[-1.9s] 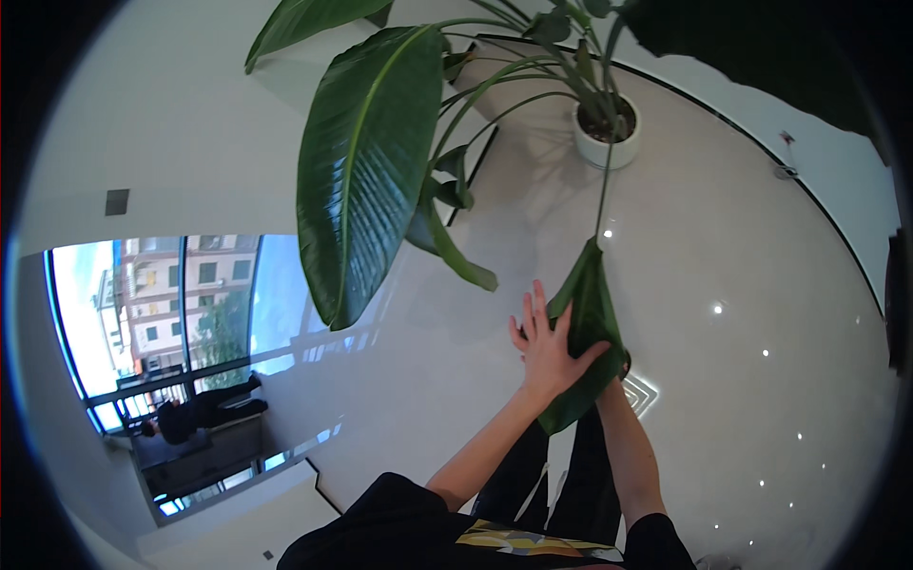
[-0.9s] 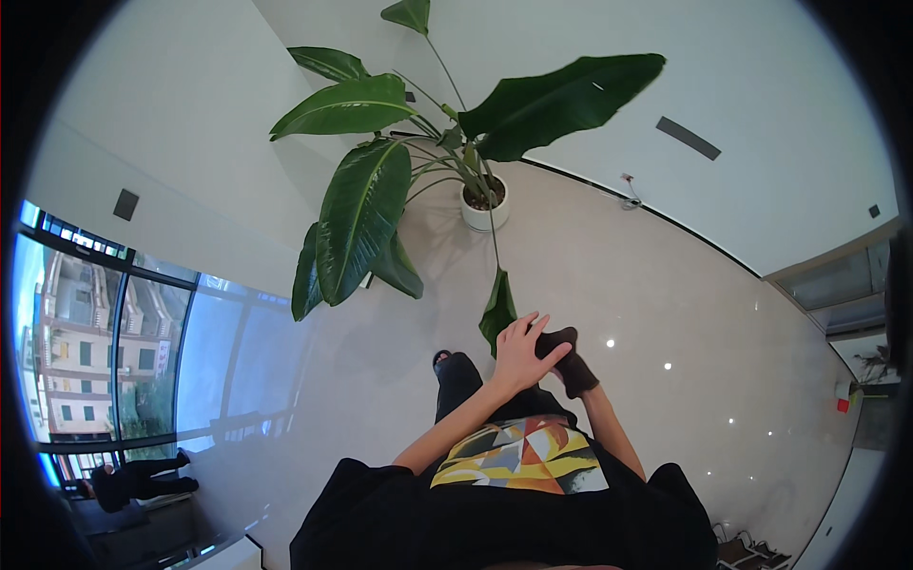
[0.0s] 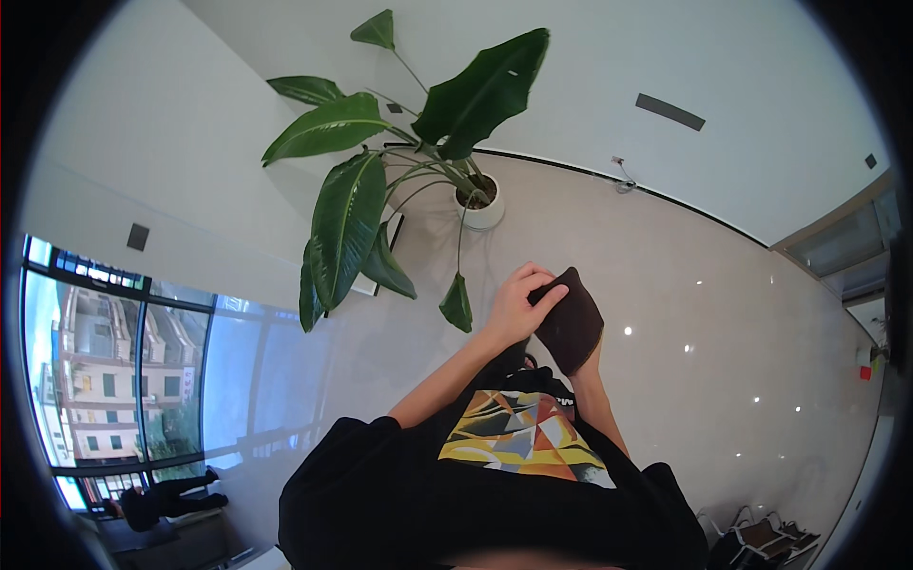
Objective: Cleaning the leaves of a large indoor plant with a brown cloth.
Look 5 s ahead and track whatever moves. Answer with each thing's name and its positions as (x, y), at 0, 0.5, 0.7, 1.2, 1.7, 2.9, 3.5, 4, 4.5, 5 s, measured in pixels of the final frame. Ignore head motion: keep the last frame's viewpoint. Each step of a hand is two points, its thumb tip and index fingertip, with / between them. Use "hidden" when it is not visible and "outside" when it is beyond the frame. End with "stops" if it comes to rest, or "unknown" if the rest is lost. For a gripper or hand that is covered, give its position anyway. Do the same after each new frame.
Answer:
brown cloth: (569, 321) (585, 218) (569, 187) (495, 138) (440, 127) (443, 160) (438, 136) (420, 127) (424, 127) (401, 35)
left hand: (563, 292)/(558, 287) (564, 224)/(541, 195) (556, 207)/(505, 189) (510, 150)/(452, 146) (510, 186)/(467, 153) (475, 197)/(448, 185) (546, 225)/(421, 153) (538, 237)/(467, 181) (549, 262)/(474, 201) (469, 149)/(450, 155)
right hand: (557, 313)/(563, 293) (566, 216)/(570, 197) (550, 193)/(548, 175) (500, 168)/(477, 150) (456, 157)/(401, 121) (440, 180)/(407, 158) (463, 160)/(418, 144) (481, 179)/(458, 164) (509, 185)/(482, 184) outside

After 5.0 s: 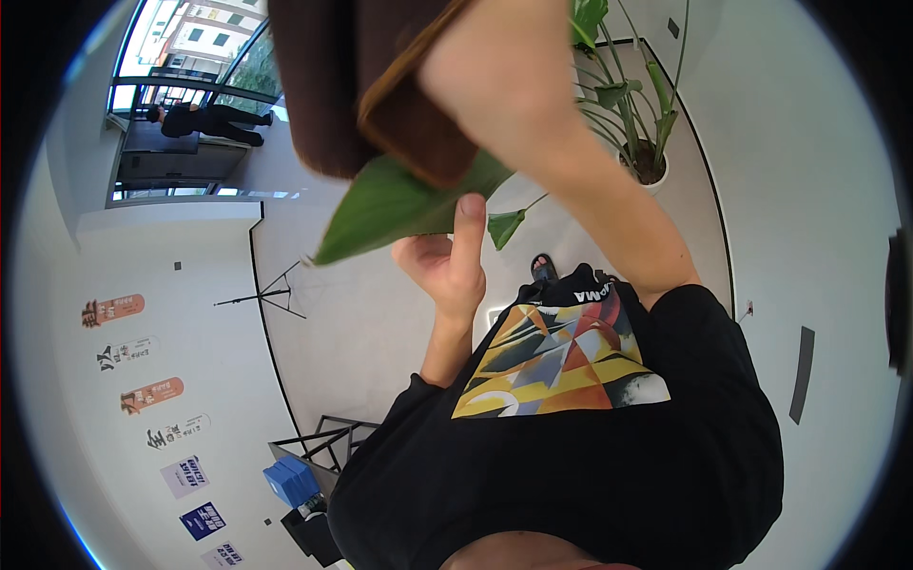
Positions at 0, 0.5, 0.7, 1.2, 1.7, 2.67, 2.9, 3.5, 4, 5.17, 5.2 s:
brown cloth: (364, 85) (666, 106) (586, 110) (523, 128) (593, 127) (562, 230) (548, 235) (560, 245) (551, 251) (682, 258) (683, 260)
left hand: (469, 199)/(457, 182) (446, 202)/(423, 163) (456, 193)/(433, 154) (446, 188)/(426, 153) (514, 220)/(509, 193) (539, 228)/(520, 211) (500, 225)/(502, 222) (520, 227)/(533, 223) (555, 248)/(564, 233) (674, 325)/(704, 261) (668, 340)/(703, 271)
right hand: outside (714, 90)/(668, 52) (593, 103)/(586, 67) (512, 110)/(505, 89) (592, 112)/(594, 109) (587, 203)/(553, 197) (577, 205)/(545, 207) (559, 239)/(540, 233) (610, 235)/(587, 239) (711, 264)/(723, 194) (707, 263)/(721, 192)

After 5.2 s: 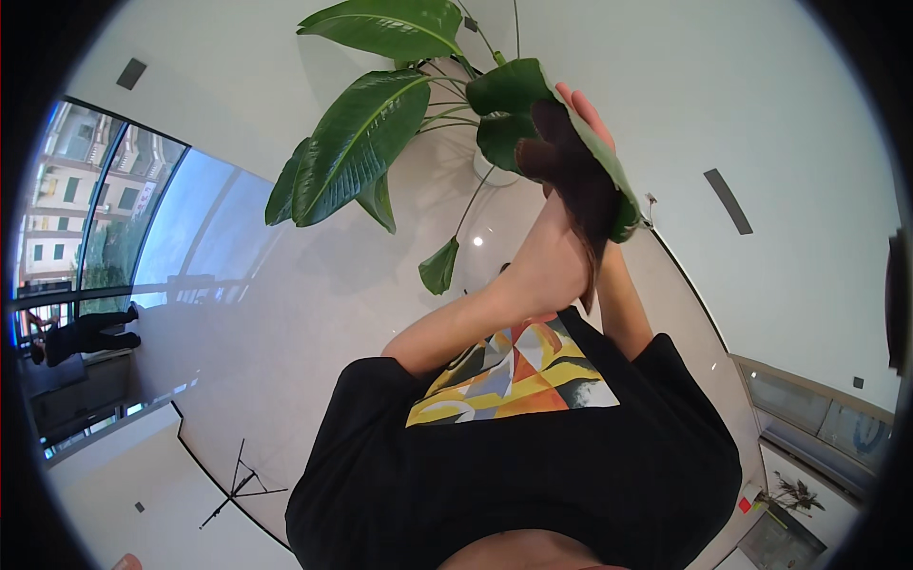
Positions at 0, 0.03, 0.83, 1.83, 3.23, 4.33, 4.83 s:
brown cloth: (573, 178) (577, 178) (539, 142) (483, 86) (485, 108) (517, 106) (546, 134)
left hand: (612, 246)/(597, 165) (618, 264)/(605, 172) (546, 112)/(568, 117) (489, 123)/(518, 105) (517, 117)/(547, 117) (539, 99)/(563, 111) (563, 131)/(574, 134)
right hand: (609, 157)/(570, 93) (606, 158)/(568, 91) (606, 186)/(570, 107) (555, 121)/(531, 105) (545, 125)/(526, 103) (575, 143)/(555, 123) (572, 141)/(558, 123)

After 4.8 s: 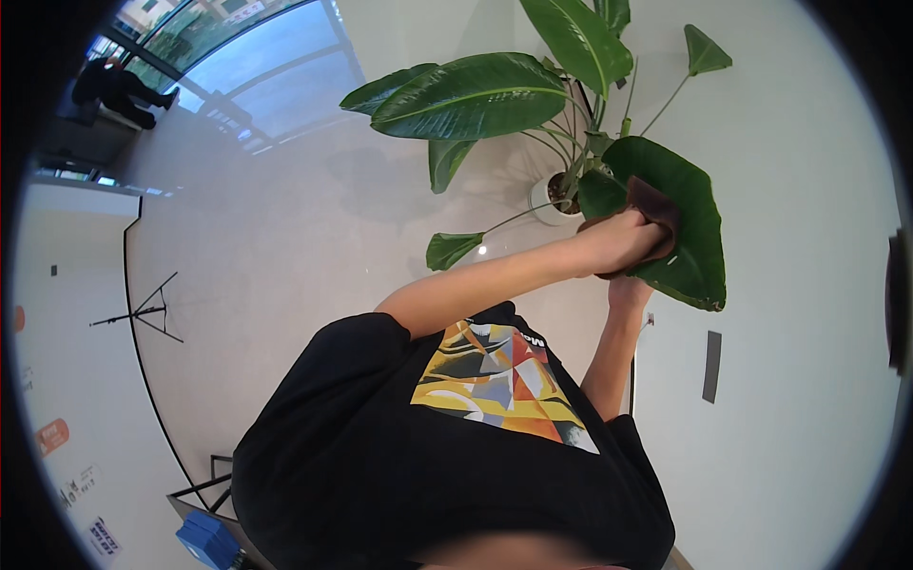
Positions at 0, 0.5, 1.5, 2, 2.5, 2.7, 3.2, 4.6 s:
brown cloth: (646, 221) (616, 204) (466, 301) (486, 311) (487, 306) (512, 344) (534, 353) (439, 250)
left hand: (663, 230)/(664, 237) (622, 217)/(632, 232) (418, 274)/(433, 292) (232, 414)/(251, 403) (400, 344)/(468, 326) (399, 325)/(390, 318) (389, 299)/(385, 299) (314, 280)/(316, 284)
right hand: (654, 240)/(651, 217) (656, 241)/(652, 218) (453, 324)/(440, 300) (454, 305)/(459, 294) (466, 326)/(460, 311) (491, 349)/(483, 336) (530, 343)/(521, 336) (437, 234)/(432, 230)

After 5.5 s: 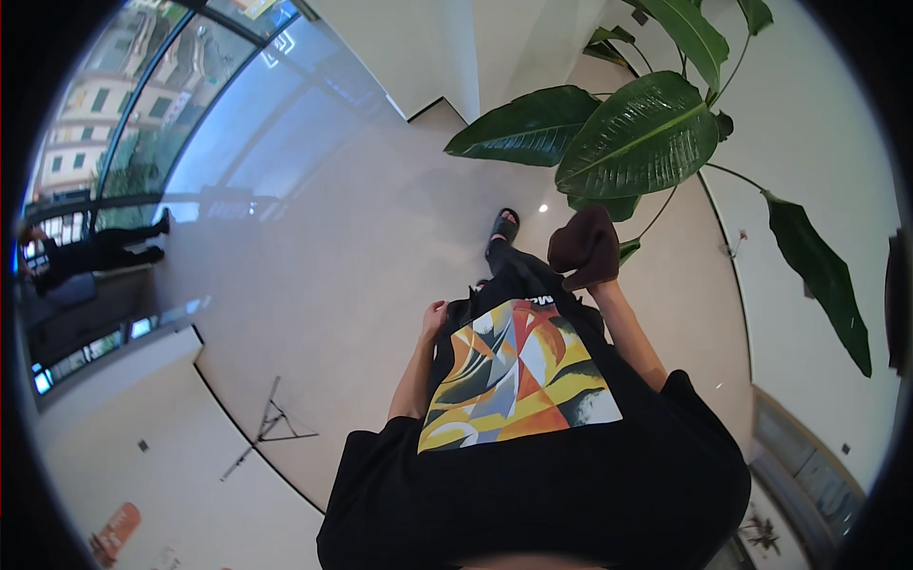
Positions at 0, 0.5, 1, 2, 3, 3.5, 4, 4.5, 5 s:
brown cloth: (585, 247) (643, 233) (547, 383) (553, 421) (609, 378) (603, 382) (627, 367) (661, 328) (639, 266)
left hand: (447, 303)/(444, 302) (429, 216)/(428, 220) (493, 198)/(494, 195) (553, 175)/(563, 166) (578, 239)/(575, 230) (600, 222)/(594, 209) (594, 203)/(617, 223) (620, 214)/(646, 238) (624, 228)/(645, 244)
right hand: (587, 227)/(582, 222) (654, 236)/(652, 235) (550, 367)/(557, 375) (559, 403)/(561, 407) (603, 359)/(616, 354) (602, 361)/(606, 369) (626, 343)/(635, 351) (662, 301)/(672, 311) (617, 259)/(659, 242)

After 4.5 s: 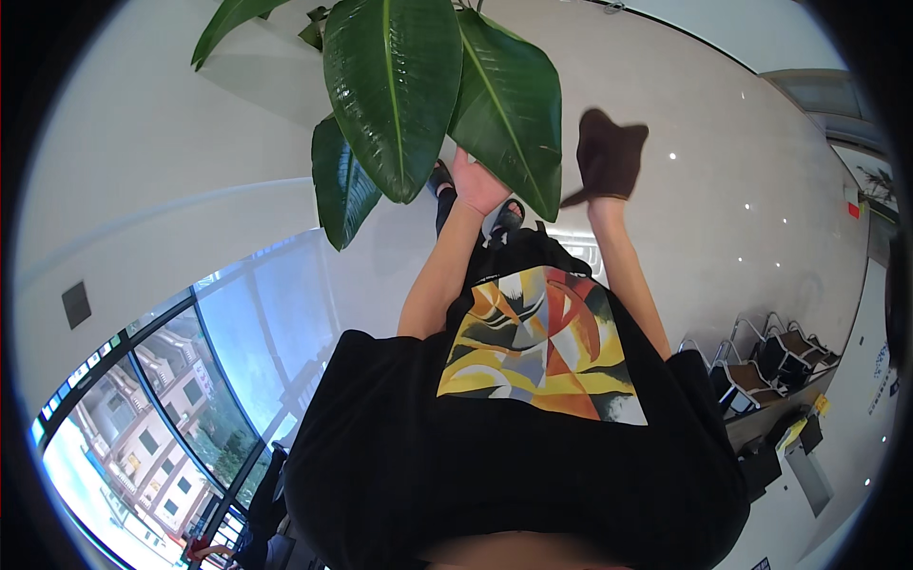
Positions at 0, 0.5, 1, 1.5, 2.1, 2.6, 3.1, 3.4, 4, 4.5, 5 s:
brown cloth: (608, 158) (522, 148) (529, 122) (528, 123) (528, 124) (565, 33) (545, 95) (553, 147) (541, 108) (580, 184) (534, 92)
left hand: (465, 131)/(506, 116) (480, 136)/(512, 120) (490, 120)/(522, 112) unknown
right hand: (580, 139)/(599, 135) (501, 165)/(508, 113) (508, 152)/(534, 105) unknown

